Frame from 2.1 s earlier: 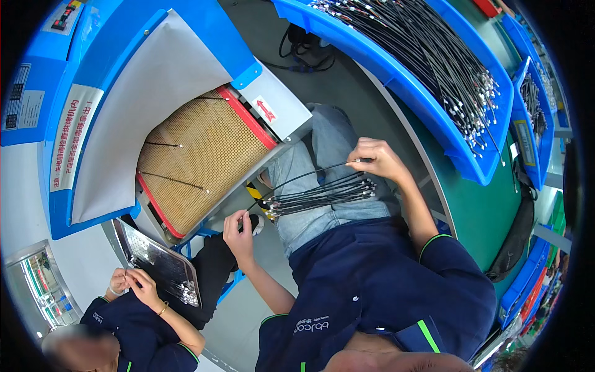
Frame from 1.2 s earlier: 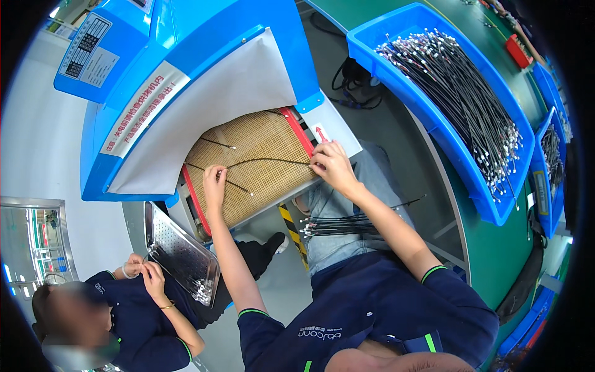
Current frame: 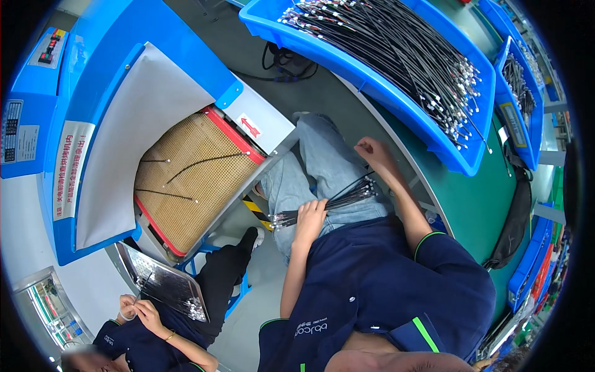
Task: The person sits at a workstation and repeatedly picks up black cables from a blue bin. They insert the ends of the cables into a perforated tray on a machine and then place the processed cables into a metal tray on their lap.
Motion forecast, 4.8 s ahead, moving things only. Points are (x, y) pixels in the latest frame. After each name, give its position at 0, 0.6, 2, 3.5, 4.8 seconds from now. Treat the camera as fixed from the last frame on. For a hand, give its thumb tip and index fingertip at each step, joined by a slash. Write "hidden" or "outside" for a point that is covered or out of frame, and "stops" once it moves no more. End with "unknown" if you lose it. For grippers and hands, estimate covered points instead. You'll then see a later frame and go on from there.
black cable with metal ends: (337, 193) (344, 179) (321, 185) (310, 182) (278, 186)
left hand: (326, 211)/(324, 199) (328, 211)/(326, 199) (288, 207)/(288, 202) (275, 209)/(272, 207) (237, 228)/(232, 226)
right hand: (356, 146)/(362, 145) (371, 121)/(364, 121) (301, 202)/(295, 198) (304, 192)/(304, 185) (331, 163)/(331, 157)

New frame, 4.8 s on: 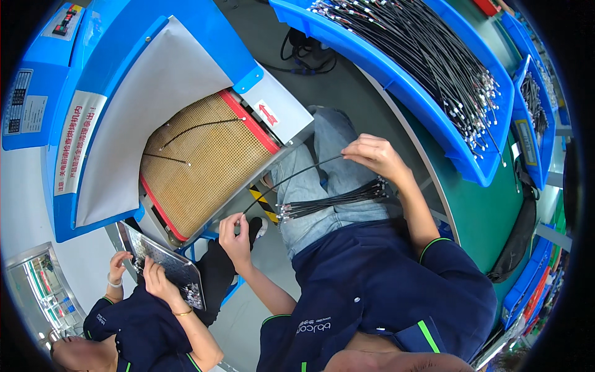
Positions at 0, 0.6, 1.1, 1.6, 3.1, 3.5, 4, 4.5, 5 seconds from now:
black cable with metal ends: (290, 178) (290, 179) (269, 177) (206, 164) (209, 144) stops
black cable with metal ends: hidden hidden hidden hidden (318, 192) (319, 186) (343, 169) stops
left hand: (243, 217)/(239, 215) (242, 217)/(239, 216) (231, 209)/(228, 207) (183, 180)/(180, 179) (281, 206)/(282, 201) (272, 210)/(273, 205) (302, 198)/(300, 192) (307, 200)/(305, 196) (306, 196)/(303, 191)
right hand: (346, 159)/(347, 153) (347, 162)/(349, 157) (338, 158)/(339, 154) (273, 151)/(272, 146) (341, 190)/(340, 184) (361, 171)/(355, 166) (319, 190)/(317, 184) (317, 197)/(312, 191) (315, 195)/(312, 189)

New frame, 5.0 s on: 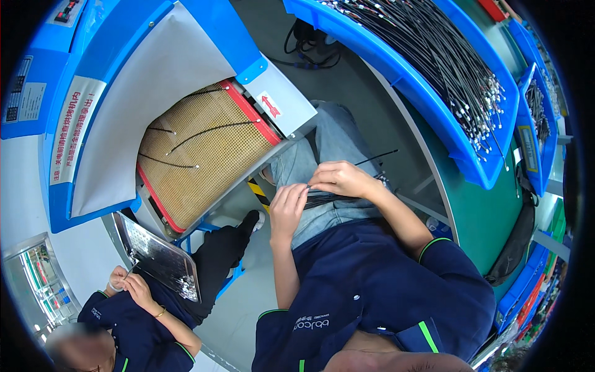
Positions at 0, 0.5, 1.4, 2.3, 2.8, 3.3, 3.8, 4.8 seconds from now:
black cable with metal ends: (346, 168) (347, 168) (303, 170) (300, 173) (288, 171) (221, 152) (216, 152) (217, 136)
left hand: (306, 191)/(304, 186) (303, 193)/(301, 188) (252, 207)/(248, 205) (249, 209)/(245, 206) (236, 203)/(234, 201) (188, 174)/(185, 173) (182, 172)/(175, 167) (286, 196)/(285, 185)
right hand: (315, 189)/(313, 184) (316, 188)/(316, 183) (352, 155)/(350, 149) (351, 158)/(352, 154) (342, 158)/(345, 154) (280, 146)/(282, 140) (282, 147)/(282, 139) (337, 186)/(337, 182)

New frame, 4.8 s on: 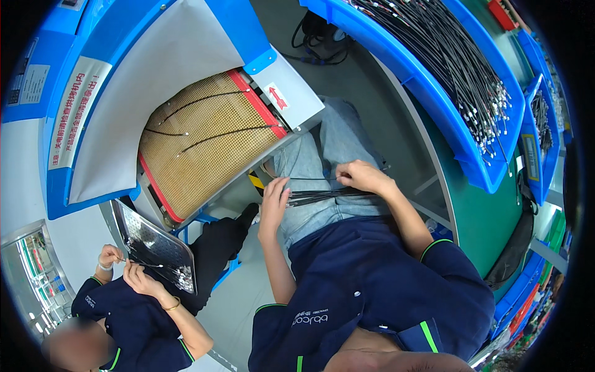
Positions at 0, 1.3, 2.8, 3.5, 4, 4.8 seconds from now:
black cable with metal ends: (316, 179) (321, 162) (350, 153) (347, 160) (347, 161) (346, 166)
left hand: (288, 189)/(287, 178) (275, 186)/(274, 183) (306, 183)/(304, 180) stops
right hand: (340, 182)/(340, 178) (357, 152)/(355, 147) (324, 176)/(317, 172) (318, 180)/(314, 175) stops

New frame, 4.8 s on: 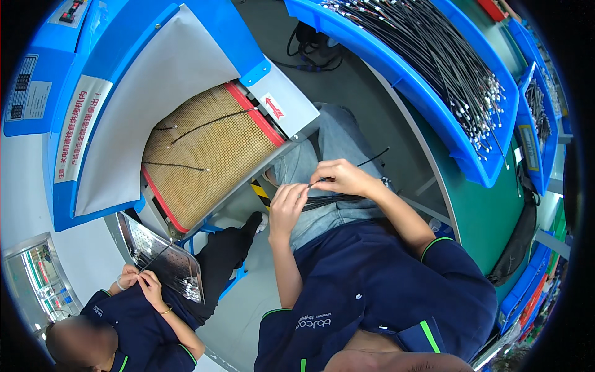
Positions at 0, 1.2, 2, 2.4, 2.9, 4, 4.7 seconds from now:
black cable with metal ends: (344, 171) (309, 172) (307, 176) (304, 177) (294, 177) (223, 142) (223, 142)
left hand: (306, 191)/(304, 186) (256, 203)/(253, 201) (251, 207)/(248, 206) (250, 207)/(248, 206) (243, 204)/(240, 203) (210, 187)/(204, 180) (293, 202)/(292, 193)
right hand: (316, 187)/(313, 182) (354, 159)/(350, 152) (352, 161)/(352, 155) (351, 164)/(354, 158) (346, 164)/(350, 158) (307, 164)/(307, 156) (342, 196)/(342, 193)

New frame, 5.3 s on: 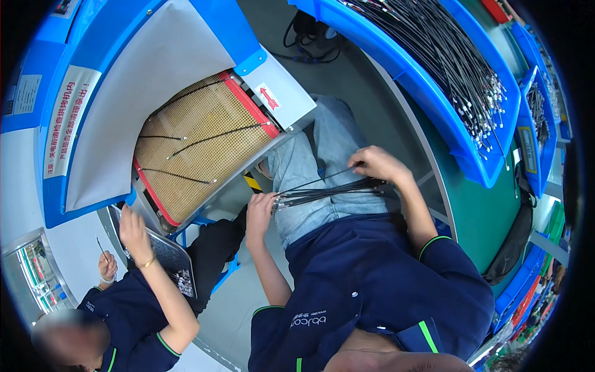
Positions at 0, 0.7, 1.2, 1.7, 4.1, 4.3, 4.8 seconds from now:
black cable with metal ends: (318, 180) (337, 164) (343, 169) (343, 172) (296, 177) (292, 178) (228, 150)
left hand: (273, 200)/(274, 195) (295, 191)/(294, 188) (308, 194)/(305, 189) (305, 191)/(302, 185) (246, 210)/(244, 209) (241, 210)/(239, 208) (184, 179)/(181, 178)
right hand: (353, 172)/(348, 166) (326, 174)/(323, 168) (314, 192)/(313, 186) (314, 189)/(313, 183) (344, 162)/(346, 157) (342, 163)/(344, 158) (285, 144)/(287, 138)

